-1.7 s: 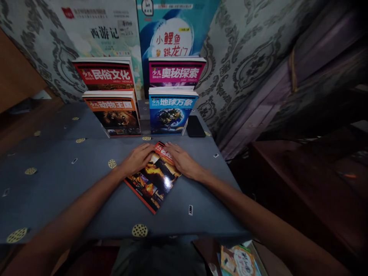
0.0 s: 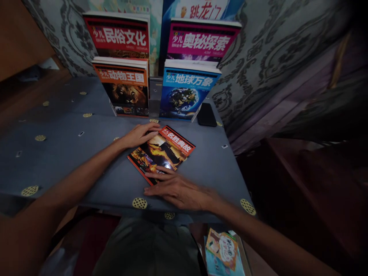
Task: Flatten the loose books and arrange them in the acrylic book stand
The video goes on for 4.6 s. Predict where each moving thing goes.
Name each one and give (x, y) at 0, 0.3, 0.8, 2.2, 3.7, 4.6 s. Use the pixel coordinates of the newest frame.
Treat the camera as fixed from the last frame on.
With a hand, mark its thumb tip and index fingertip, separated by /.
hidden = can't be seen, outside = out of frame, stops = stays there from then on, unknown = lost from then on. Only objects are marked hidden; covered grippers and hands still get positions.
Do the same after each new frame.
red-topped book with palace photo cover (名胜典故): (162, 156) (164, 156) (165, 146) stops
left hand: (158, 134)/(162, 128) (163, 137)/(165, 130) (166, 136)/(169, 131) (161, 143)/(165, 139) (181, 158)/(177, 155) (180, 159)/(179, 154)
right hand: (161, 194)/(142, 197) (172, 196)/(154, 202) (148, 175)/(135, 171) (197, 145)/(188, 143) (185, 133)/(177, 130) (183, 140)/(177, 134)

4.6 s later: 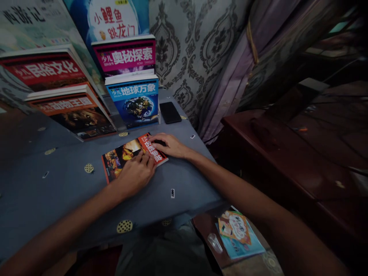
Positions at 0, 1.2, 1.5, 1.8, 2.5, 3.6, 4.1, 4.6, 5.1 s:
red-topped book with palace photo cover (名胜典故): (135, 158) (131, 168) (129, 167) (127, 168) (127, 167) (128, 167) (129, 167) (130, 167) (129, 161)
left hand: (154, 165)/(152, 160) (125, 154)/(119, 158) (127, 161)/(121, 160) (127, 161)/(124, 160) (139, 194)/(141, 184) (141, 196)/(147, 187) (135, 184)/(142, 177) (118, 150)/(116, 140) (115, 148)/(119, 142)
right hand: (152, 145)/(146, 142) (157, 157)/(148, 153) (154, 149)/(143, 146) (152, 186)/(143, 184) (155, 188)/(143, 183) (154, 184)/(143, 183) (151, 142)/(144, 138) (142, 162)/(142, 142) (142, 154)/(144, 134)

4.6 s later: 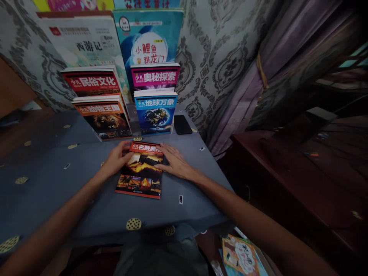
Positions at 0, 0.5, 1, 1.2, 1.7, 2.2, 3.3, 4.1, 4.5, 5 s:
red-topped book with palace photo cover (名胜典故): (142, 169) (143, 163) (133, 142) (132, 147) (137, 161) (135, 157) (92, 109) (99, 112) (100, 112) (103, 116)
left hand: (134, 152)/(132, 142) (133, 149)/(136, 145) (110, 134)/(117, 128) (114, 147)/(119, 138) (110, 162)/(124, 159) (102, 161)/(114, 158) (64, 110)/(73, 108) (73, 108)/(78, 109) (74, 109)/(79, 111) (77, 113)/(81, 115)
right hand: (154, 166)/(155, 147) (156, 158)/(158, 141) (154, 142)/(146, 141) (152, 147)/(145, 146) (154, 160)/(149, 162) (150, 159)/(144, 161) (115, 114)/(114, 116) (118, 113)/(116, 116) (119, 113)/(117, 115) (121, 115)/(119, 118)

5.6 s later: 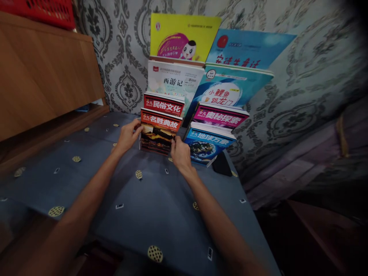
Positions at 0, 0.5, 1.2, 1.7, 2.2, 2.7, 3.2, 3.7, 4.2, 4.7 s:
left hand: (143, 127)/(141, 129) (144, 128)/(142, 115) (142, 127)/(147, 110) (142, 125)/(149, 113) (145, 127)/(149, 112) (146, 125)/(150, 113) (145, 126)/(145, 119) (144, 126)/(145, 118) (144, 127)/(150, 112) (144, 127)/(151, 114)
right hand: (173, 141)/(172, 142) (173, 141)/(172, 142) (173, 141)/(172, 142) (171, 142)/(172, 143) (171, 138)/(172, 139) (170, 133)/(171, 137) (171, 135)/(172, 139) (172, 136)/(172, 139) (170, 140)/(171, 138) (172, 132)/(174, 118)

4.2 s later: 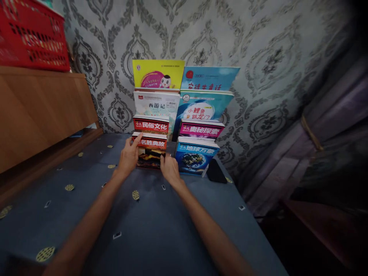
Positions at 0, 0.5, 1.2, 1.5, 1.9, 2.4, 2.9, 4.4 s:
left hand: (136, 147)/(140, 133) (136, 147)/(142, 134) (136, 146)/(136, 137) (136, 147)/(137, 148) (136, 147)/(137, 148) (137, 154)/(135, 151) (137, 154)/(135, 151) (137, 149)/(137, 144)
right hand: (162, 156)/(163, 154) (162, 149)/(163, 136) (162, 157)/(170, 143) (163, 163)/(165, 156) (163, 163)/(163, 160) (162, 163)/(164, 163) (161, 165)/(163, 163) (161, 162)/(162, 156)

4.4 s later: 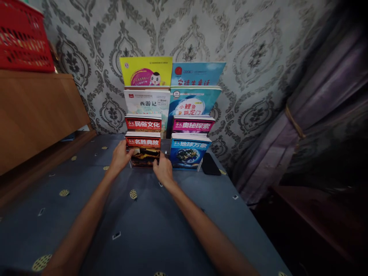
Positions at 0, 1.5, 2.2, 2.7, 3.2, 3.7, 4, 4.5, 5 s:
left hand: (132, 149)/(131, 144) (127, 159)/(130, 154) (127, 160)/(132, 153) (129, 158)/(130, 149) (131, 152)/(132, 141) (132, 152)/(132, 142) (132, 152)/(133, 143) (133, 149)/(130, 136) (134, 149)/(131, 137)
right hand: (156, 160)/(157, 154) (157, 166)/(159, 159) (159, 165)/(157, 163) (158, 163)/(157, 160) (152, 157)/(158, 142) (153, 157)/(158, 141) (153, 157)/(158, 140) (152, 152)/(159, 136) (152, 149)/(159, 133)

